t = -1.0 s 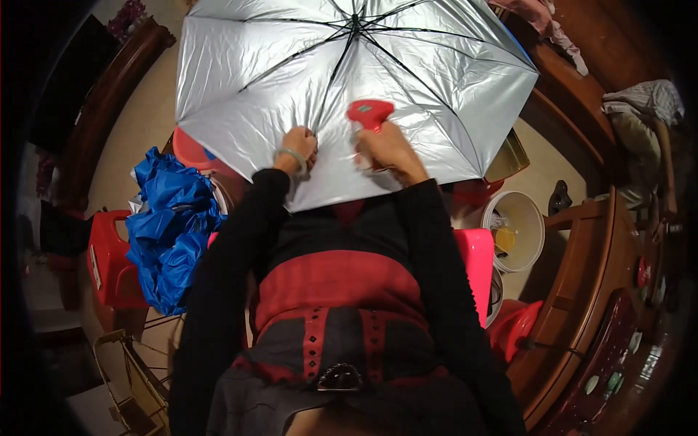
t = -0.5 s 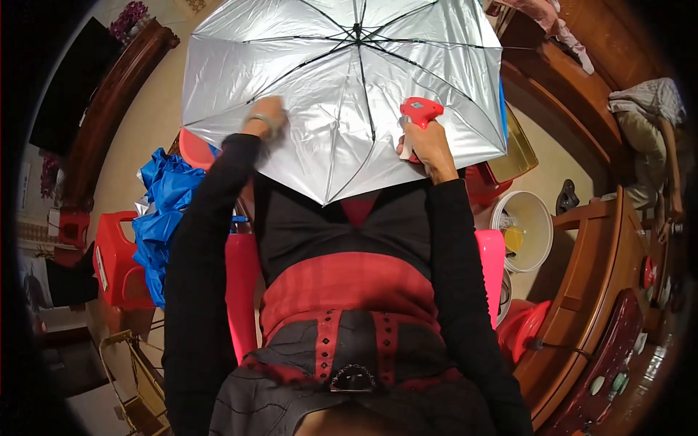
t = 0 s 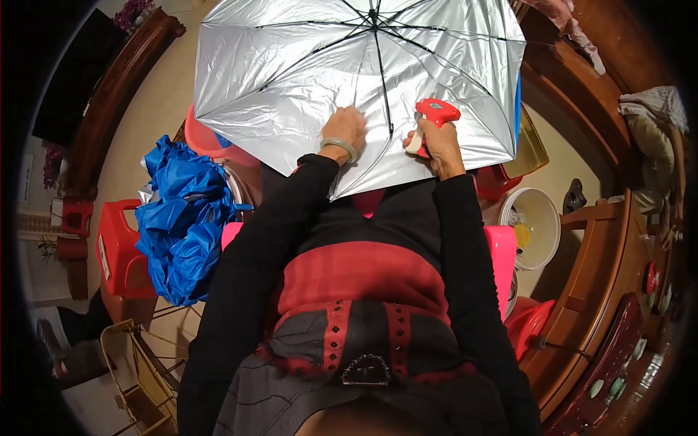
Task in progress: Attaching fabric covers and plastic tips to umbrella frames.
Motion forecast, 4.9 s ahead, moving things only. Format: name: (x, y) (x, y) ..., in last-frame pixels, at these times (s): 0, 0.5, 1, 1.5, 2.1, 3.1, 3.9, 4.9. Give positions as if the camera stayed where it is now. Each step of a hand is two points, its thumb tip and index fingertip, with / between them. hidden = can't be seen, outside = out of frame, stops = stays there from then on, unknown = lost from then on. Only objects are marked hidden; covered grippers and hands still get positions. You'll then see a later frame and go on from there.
open silver-lined umbrella: (364, 60) (354, 63) (348, 76) (355, 78) (354, 76) (354, 74) (356, 72) (360, 54)
red tagging gun: (432, 120) (426, 120) (367, 133) (374, 142) (375, 143) (374, 145) (371, 142) (427, 100)
left hand: (371, 126)/(356, 124) (339, 121)/(335, 123) (335, 131)/(336, 127) (340, 135)/(344, 143) (346, 136)/(349, 143) (345, 136)/(349, 144) (345, 135)/(348, 144) (264, 112)/(259, 103)
right hand: (420, 122)/(418, 120) (416, 123)/(414, 122) (360, 141)/(358, 140) (366, 144)/(361, 144) (368, 145)/(362, 146) (368, 143)/(360, 144) (362, 143)/(354, 146) (426, 117)/(437, 111)

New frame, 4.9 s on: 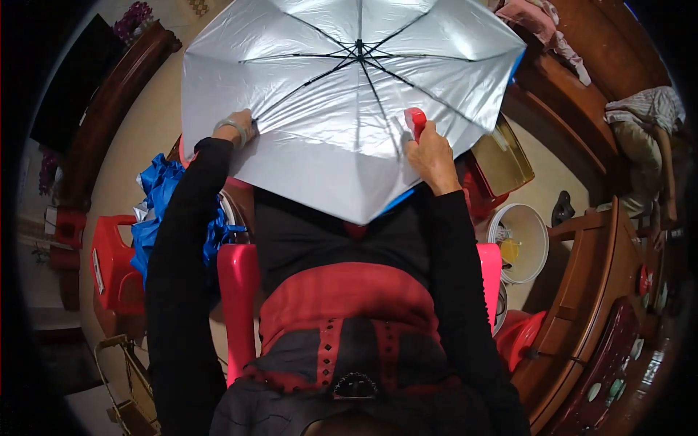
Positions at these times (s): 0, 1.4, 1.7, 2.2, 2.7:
red tagging gun: (416, 124) (411, 141) (372, 152) (368, 167) (372, 170)
left hand: (260, 133)/(255, 124) (343, 154)/(341, 157) (337, 156)/(341, 155) (337, 163)/(343, 155) (343, 165)/(348, 173)
right hand: (415, 140)/(425, 134) (393, 153)/(396, 156) (362, 160)/(361, 159) (355, 172)/(354, 170) (367, 169)/(358, 172)

